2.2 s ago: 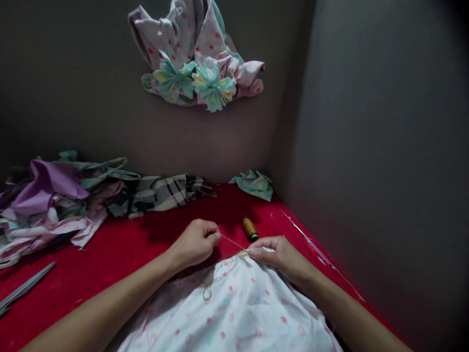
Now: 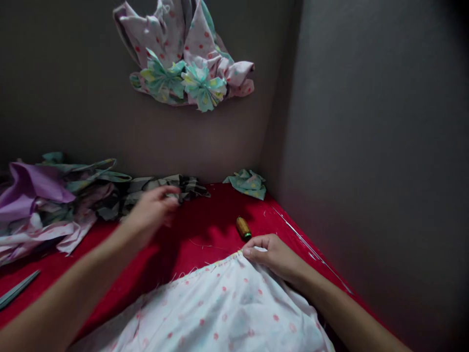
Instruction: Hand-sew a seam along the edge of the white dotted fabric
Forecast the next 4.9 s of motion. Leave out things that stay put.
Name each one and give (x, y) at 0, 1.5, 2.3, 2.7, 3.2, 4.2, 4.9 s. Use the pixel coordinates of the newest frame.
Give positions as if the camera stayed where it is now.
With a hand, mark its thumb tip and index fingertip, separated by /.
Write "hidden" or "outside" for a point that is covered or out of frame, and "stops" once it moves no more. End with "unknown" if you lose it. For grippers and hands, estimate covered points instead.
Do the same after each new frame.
white dotted fabric: (220, 311) (251, 309) (249, 309) (246, 311) (245, 317) (218, 314) (229, 314)
needle with orange thread: (174, 198) (248, 258) (247, 257) (242, 249) (244, 250) hidden (227, 249)
left hand: (181, 204)/(180, 198) (244, 265)/(253, 276) (243, 261)/(251, 266) (240, 249)/(241, 239) (239, 254)/(248, 258) unknown
right hand: (243, 252)/(244, 257) (261, 256)/(262, 258) (255, 252)/(258, 254) (247, 254)/(247, 255) (241, 258)/(243, 256) (246, 247)/(247, 252) (246, 247)/(245, 249)

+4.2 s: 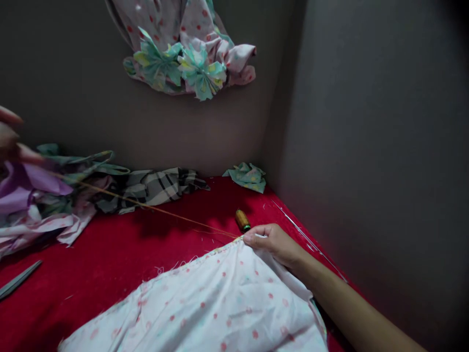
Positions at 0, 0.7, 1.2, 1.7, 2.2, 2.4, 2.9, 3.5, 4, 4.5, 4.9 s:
white dotted fabric: (216, 303) (228, 303) (218, 303) (218, 304) (234, 305) (220, 303) (216, 303) (229, 302) (217, 300) (215, 301) (232, 307)
needle with orange thread: hidden (226, 242) (178, 191) (212, 223) (233, 244) (206, 214) (123, 257) (230, 238) (194, 204) (182, 253) (236, 245)

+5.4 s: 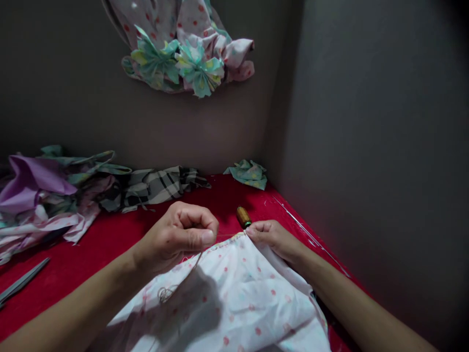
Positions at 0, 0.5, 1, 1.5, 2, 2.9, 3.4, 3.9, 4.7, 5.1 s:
white dotted fabric: (224, 298) (226, 299) (229, 300) (225, 300) (235, 306) outside outside outside outside outside
needle with orange thread: (211, 241) (223, 234) (226, 238) (215, 228) (213, 235) (181, 330) (187, 339) (181, 320) stops
left hand: (217, 237)/(208, 245) (225, 234)/(229, 238) (224, 236)/(226, 243) (212, 229)/(213, 235) (214, 234)/(210, 240) (184, 335)/(177, 345) (189, 340)/(182, 351) (181, 331)/(174, 341) (183, 327)/(173, 341) (183, 327)/(174, 344)
right hand: (245, 231)/(247, 240) (246, 236)/(244, 242) (243, 237)/(242, 243) (242, 238)/(244, 242) (259, 243)/(263, 247) outside/(202, 335) (195, 349)/(197, 351) (220, 300)/(217, 303) (270, 266)/(269, 256) (285, 277)/(273, 258)

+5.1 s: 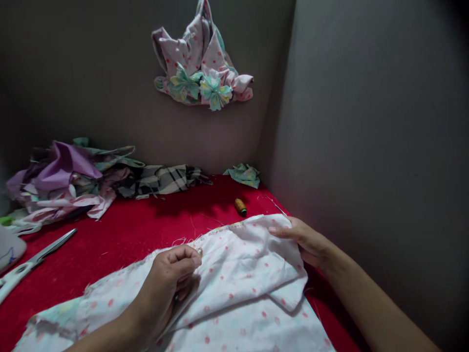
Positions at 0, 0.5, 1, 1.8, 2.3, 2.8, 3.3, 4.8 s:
white dotted fabric: (209, 291) (207, 290) (209, 291) (217, 279) (219, 285) (208, 276) (212, 281) (196, 285)
needle with orange thread: (200, 254) (201, 255) (200, 254) (198, 255) (202, 252) (180, 237) (183, 229) (128, 184)
left hand: (202, 260)/(195, 270) (203, 261)/(196, 270) (203, 259)/(197, 269) (203, 253)/(195, 270) (204, 247)/(197, 266) (178, 230)/(179, 228) (182, 227)/(183, 236) (156, 177)/(163, 188)
right hand: (271, 232)/(264, 225) (275, 226)/(273, 213) (279, 219)/(282, 217) (280, 213)/(281, 218) (262, 228)/(265, 221) (250, 227)/(248, 238) (251, 227)/(250, 236) (251, 226)/(254, 239)

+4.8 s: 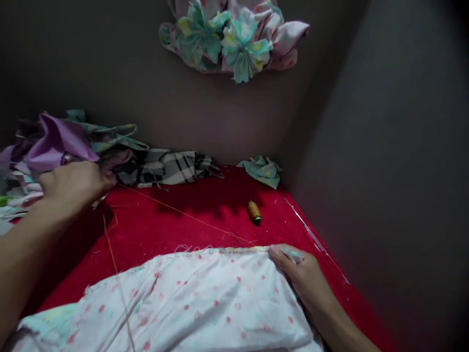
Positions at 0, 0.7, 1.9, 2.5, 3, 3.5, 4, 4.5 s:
white dotted fabric: (194, 305) (230, 298) (213, 293) (220, 296) outside outside (180, 326) (183, 321)
needle with orange thread: (114, 183) (255, 244) (157, 166) (194, 248) (39, 307) (180, 291) (193, 281) (194, 280)
left hand: (153, 175)/(162, 187) (255, 247)/(252, 257) (153, 158)/(153, 160) (198, 255)/(183, 258) (56, 311)/outside (186, 287)/(191, 286) (188, 285)/(196, 293) (186, 286)/(193, 303)
right hand: (269, 248)/(270, 262) (273, 247)/(270, 259) (272, 248)/(271, 261) (274, 247)/(270, 258) (209, 279)/(228, 298) (200, 275)/(207, 292) (207, 274)/(208, 283) (204, 271)/(221, 285)

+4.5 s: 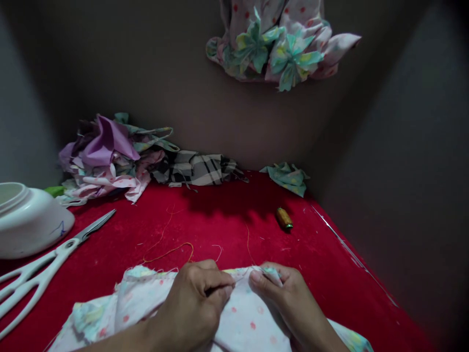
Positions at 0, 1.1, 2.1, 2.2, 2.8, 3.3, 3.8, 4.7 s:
white dotted fabric: (231, 321) (232, 316) (229, 317) (230, 317) (232, 316) (232, 322) (239, 331) (238, 330)
needle with orange thread: (237, 281) (236, 278) (239, 276) (239, 276) (239, 275) (241, 276) (253, 242) (246, 232)
left hand: (230, 286)/(237, 304) (227, 282)/(234, 304) (234, 280)/(238, 297) (235, 280)/(238, 296) (237, 281)/(241, 296) (241, 281)/(242, 286) (248, 242)/(259, 245) (250, 222)/(244, 235)
right hand: (249, 273)/(265, 290) (250, 273)/(260, 287) (249, 269)/(246, 281) (248, 270)/(244, 281) (253, 267)/(251, 278) (247, 271)/(247, 282) (261, 266)/(259, 275) (260, 267)/(251, 272)

